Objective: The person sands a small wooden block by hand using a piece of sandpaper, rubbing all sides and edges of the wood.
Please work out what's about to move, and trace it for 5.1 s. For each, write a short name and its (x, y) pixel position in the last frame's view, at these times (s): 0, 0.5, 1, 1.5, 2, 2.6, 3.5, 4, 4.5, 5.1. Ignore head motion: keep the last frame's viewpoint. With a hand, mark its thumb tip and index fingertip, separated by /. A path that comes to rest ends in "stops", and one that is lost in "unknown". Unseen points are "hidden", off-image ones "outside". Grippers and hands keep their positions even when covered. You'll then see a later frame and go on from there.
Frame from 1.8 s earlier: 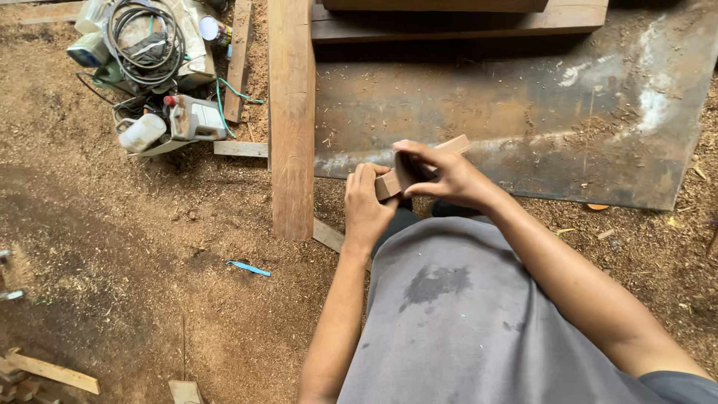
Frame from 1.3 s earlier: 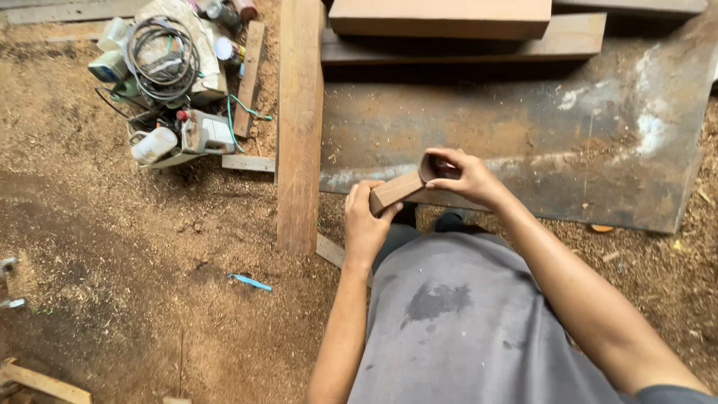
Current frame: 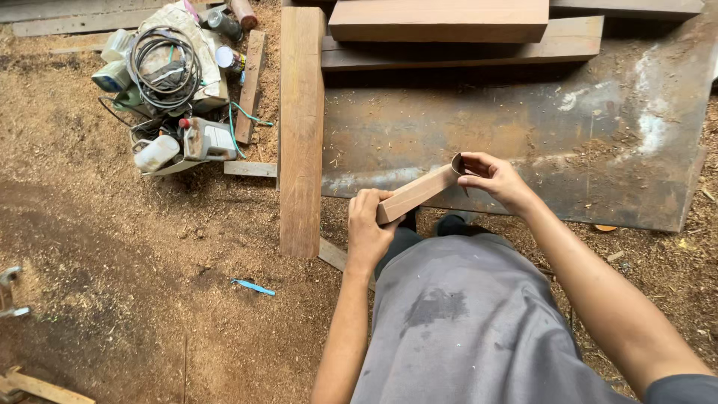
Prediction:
small wooden block: (422, 191) (425, 184) (421, 184) (426, 174) (430, 179) (449, 174) (434, 189) (430, 180) (435, 182) (434, 185)
dark piece of sandpaper: (461, 167) (416, 194) (405, 189) (400, 209) (416, 190) (440, 175) (435, 186) (403, 214) (419, 195) (440, 172)
left hand: (402, 215)/(389, 197) (399, 211)/(393, 190) (402, 209)/(384, 192) (399, 205)/(387, 190) (404, 207)/(390, 186) (440, 200)/(422, 189) (432, 215)/(417, 197) (428, 214)/(413, 205) (435, 211)/(421, 196) (432, 217)/(415, 196)
right hand: (457, 179)/(455, 153) (415, 219)/(403, 170) (408, 214)/(398, 165) (414, 232)/(396, 184) (416, 216)/(401, 165) (446, 169)/(424, 159) (443, 177)/(415, 183) (427, 194)/(400, 197) (432, 200)/(415, 191) (443, 176)/(423, 175)

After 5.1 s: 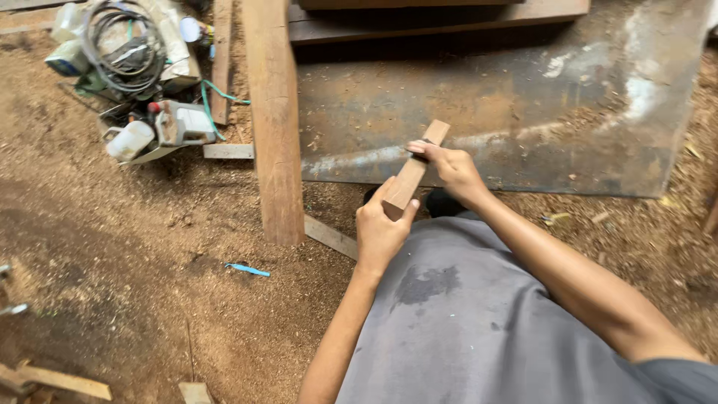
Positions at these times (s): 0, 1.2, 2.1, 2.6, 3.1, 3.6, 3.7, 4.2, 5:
small wooden block: (415, 167) (408, 166) (413, 165) (404, 159) (401, 156) (409, 151) (411, 151) (408, 148) (415, 148)
dark piece of sandpaper: (422, 151) (388, 207) (411, 166) (380, 189) (422, 143) (382, 178) (385, 178) (413, 135) (395, 151)
left hand: (414, 201)/(395, 180) (408, 201)/(392, 188) (414, 190)/(393, 174) (398, 182)/(386, 174) (393, 181)/(380, 159) (396, 186)/(388, 171) (398, 186)/(388, 171) (403, 181)/(389, 158) (403, 179)/(385, 163)
right hand: (424, 156)/(404, 156) (410, 198)/(390, 193) (416, 152)/(401, 155) (401, 184)/(387, 174) (421, 144)/(408, 138) (399, 180)/(384, 169) (402, 180)/(385, 170) (419, 148)/(404, 142) (413, 166)/(397, 152)

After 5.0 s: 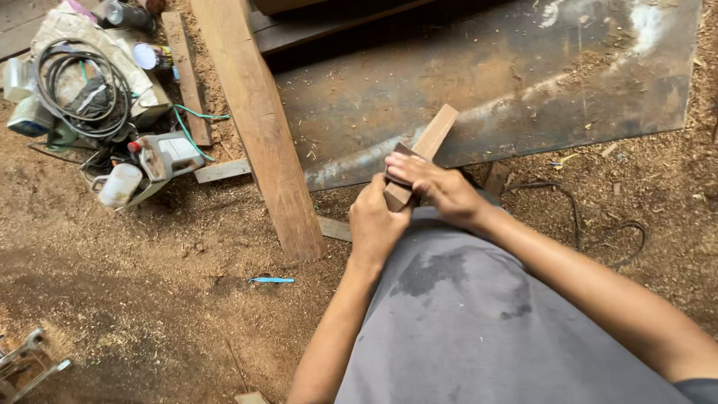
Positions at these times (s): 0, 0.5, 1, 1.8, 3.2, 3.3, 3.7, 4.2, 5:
small wooden block: (422, 155) (415, 153) (414, 165) (410, 158) (422, 156) (420, 159) (392, 158) (424, 153) (428, 155)
dark piece of sandpaper: (402, 163) (441, 118) (413, 142) (411, 136) (401, 158) (400, 155) (426, 135) (416, 164) (405, 141)
left hand: (416, 191)/(393, 177) (408, 185)/(400, 176) (392, 189)/(379, 161) (400, 191)/(380, 165) (411, 195)/(382, 153) (409, 197)/(382, 157) (357, 187)/(364, 163) (417, 162)/(419, 137) (448, 169)/(427, 123)
right hand: (425, 177)/(403, 162) (440, 119)/(428, 133) (417, 142)/(396, 134) (430, 145)/(412, 134) (412, 186)/(396, 161) (413, 189)/(399, 153) (425, 150)/(405, 124) (422, 158)/(420, 142) (420, 126)/(421, 123)

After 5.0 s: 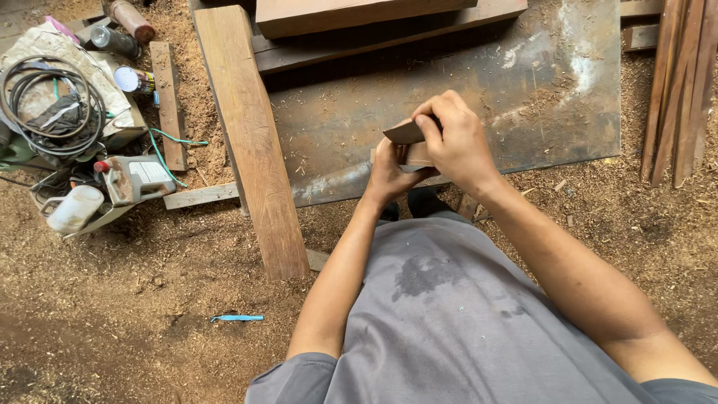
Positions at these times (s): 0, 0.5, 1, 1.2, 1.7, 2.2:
small wooden block: (420, 157) (401, 163) (400, 165) (383, 166) (388, 167) (396, 150)
dark piece of sandpaper: (407, 132) (388, 159) (400, 159) (445, 139) (409, 137) (428, 126)
left hand: (437, 169)/(419, 128) (410, 160)/(396, 136) (418, 170)/(400, 142) (410, 176)/(387, 148) (405, 177)/(389, 147) (406, 185)/(370, 135)
right hand: (422, 118)/(422, 117) (403, 190)/(411, 177) (404, 189)/(385, 133) (446, 168)/(440, 115) (398, 141)/(401, 112) (399, 150)/(408, 120)

